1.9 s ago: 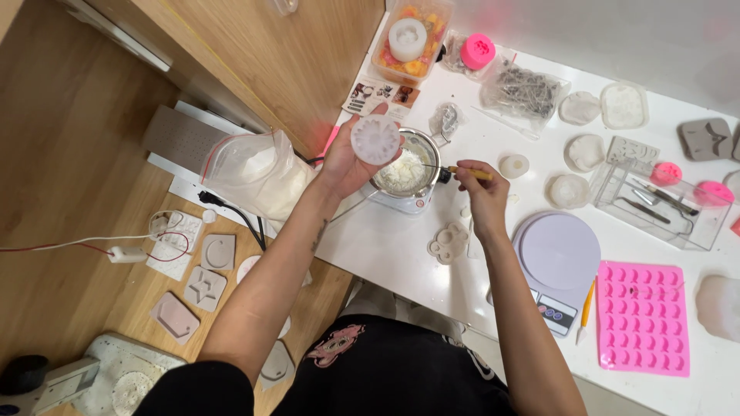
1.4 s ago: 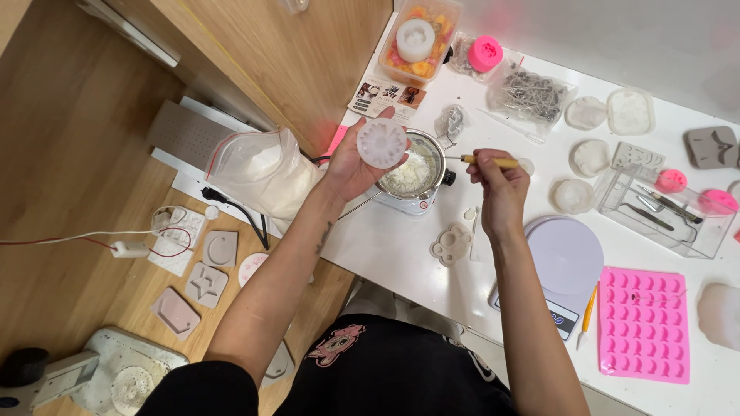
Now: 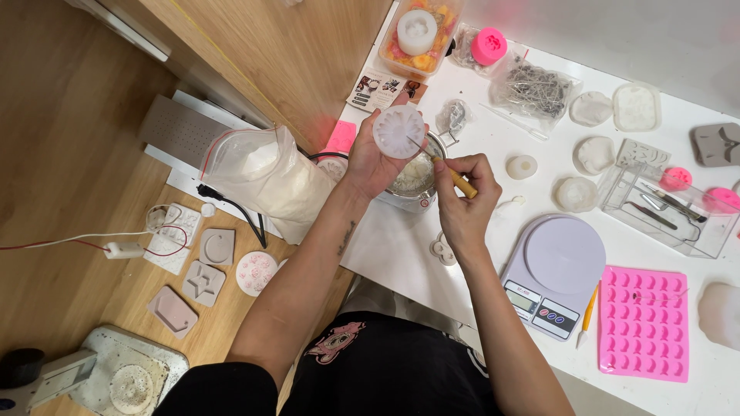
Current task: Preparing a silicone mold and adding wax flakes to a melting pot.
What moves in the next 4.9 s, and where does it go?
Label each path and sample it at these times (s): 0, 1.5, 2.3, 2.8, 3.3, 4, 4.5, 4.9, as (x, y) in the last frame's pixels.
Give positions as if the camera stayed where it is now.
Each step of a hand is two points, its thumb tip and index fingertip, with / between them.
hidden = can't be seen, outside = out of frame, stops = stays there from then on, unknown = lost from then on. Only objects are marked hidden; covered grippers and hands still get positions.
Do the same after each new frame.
round translucent white silicone flower mold: (399, 131) (709, 50) (620, 107) (573, 134) (525, 152) (514, 158) stops
wooden-handled needle awl: (449, 172) outside outside outside outside (721, 209) (735, 210) (686, 209)
left hand: (376, 105)/(405, 95) outside outside/(739, 31) (540, 42)/(672, 64) (483, 75)/(609, 88) (475, 82)/(594, 95) (472, 84)/(593, 88) (472, 93)/(586, 70)
right hand: (437, 162)/(445, 165) outside outside (647, 187)/(706, 196) (610, 180)/(663, 192) (568, 180)/(610, 194) (584, 180)/(619, 188) (583, 158)/(610, 158)

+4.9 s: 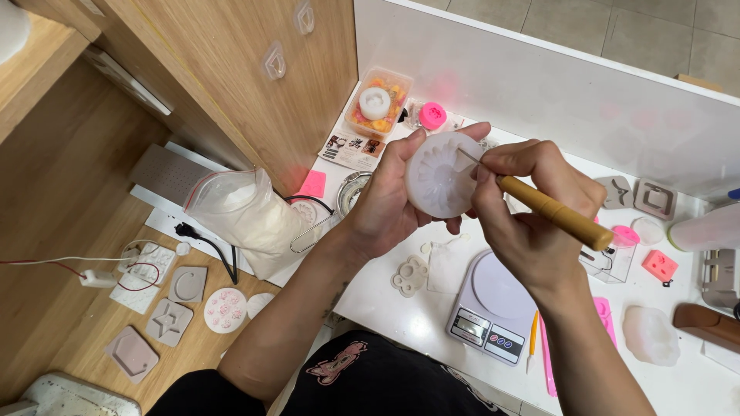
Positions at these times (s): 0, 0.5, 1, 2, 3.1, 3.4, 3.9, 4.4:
round translucent white silicone flower mold: (445, 174) (439, 172) (434, 172) (380, 201) (384, 193) (385, 191) (388, 189) (363, 207)
wooden-handled needle awl: (535, 200) (546, 202) (532, 200) (408, 196) (392, 192) (406, 194) (414, 193) (383, 207)
left hand: (419, 134)/(484, 127) (412, 129)/(477, 117) (409, 135)/(472, 109) (395, 227)/(375, 172) (382, 187)/(376, 177) (377, 194)/(363, 166) (322, 177)/(347, 170) (321, 182)/(368, 169)
right hand: (483, 173)/(495, 172) (480, 185)/(495, 185) (472, 178)/(486, 174) (391, 204)/(394, 208) (386, 200)/(388, 208) (389, 200)/(391, 206) (395, 193)/(397, 205) (373, 210)/(380, 228)

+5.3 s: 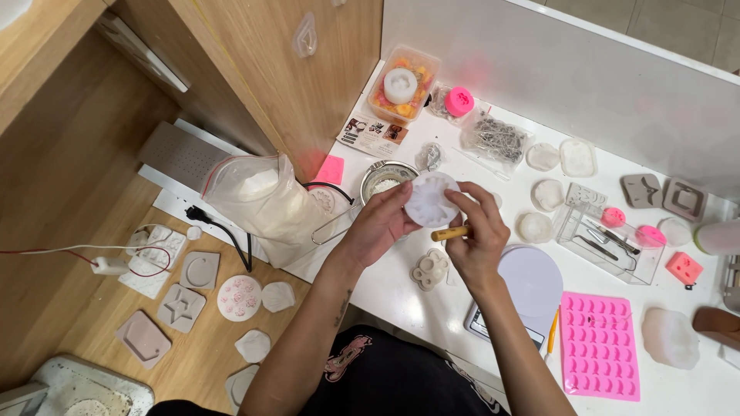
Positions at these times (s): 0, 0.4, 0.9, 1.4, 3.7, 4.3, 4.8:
round translucent white silicone flower mold: (432, 200) (434, 195) (441, 210) (444, 227) (476, 209) stops
wooden-handled needle awl: (454, 232) (518, 222) (497, 229) (615, 346) (586, 270) stops
left hand: (408, 183)/(428, 181) (407, 181)/(426, 180) (428, 202)/(437, 194) (447, 212)/(437, 212) outside (391, 316)/(408, 300) (377, 315)/(366, 286)
right hand: (461, 206)/(445, 192) (487, 209)/(484, 193) (501, 234)/(498, 229) (594, 353)/(607, 344) (609, 413)/(610, 378) (486, 276)/(485, 265) (441, 222)/(438, 215)

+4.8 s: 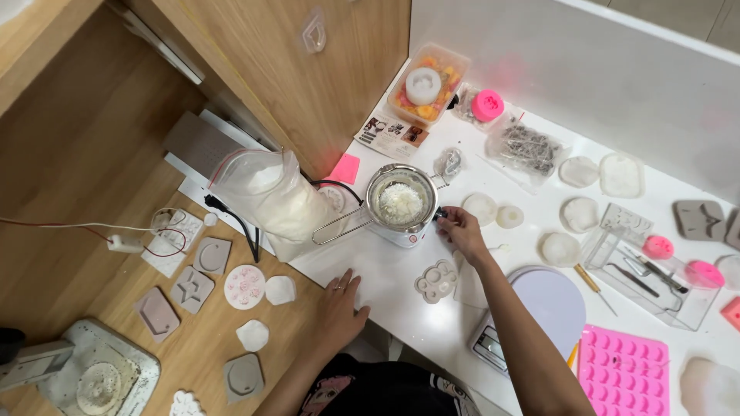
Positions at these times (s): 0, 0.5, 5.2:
left hand: (365, 309)/(357, 279) (362, 315)/(354, 284) (394, 307)/(362, 254)
right hand: (441, 220)/(439, 212) (451, 205)/(440, 228) unknown

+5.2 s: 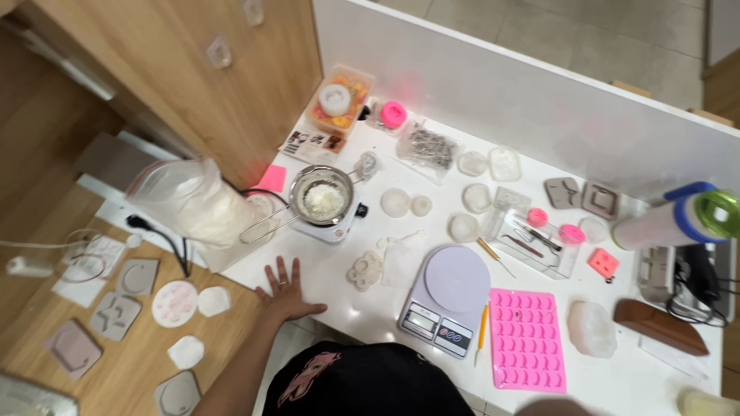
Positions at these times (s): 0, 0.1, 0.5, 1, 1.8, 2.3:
left hand: (326, 304)/(294, 259) (316, 301)/(292, 264) (242, 271)/(244, 265) (253, 233)/(248, 228) (250, 241)/(258, 238) (255, 241)/(255, 238)

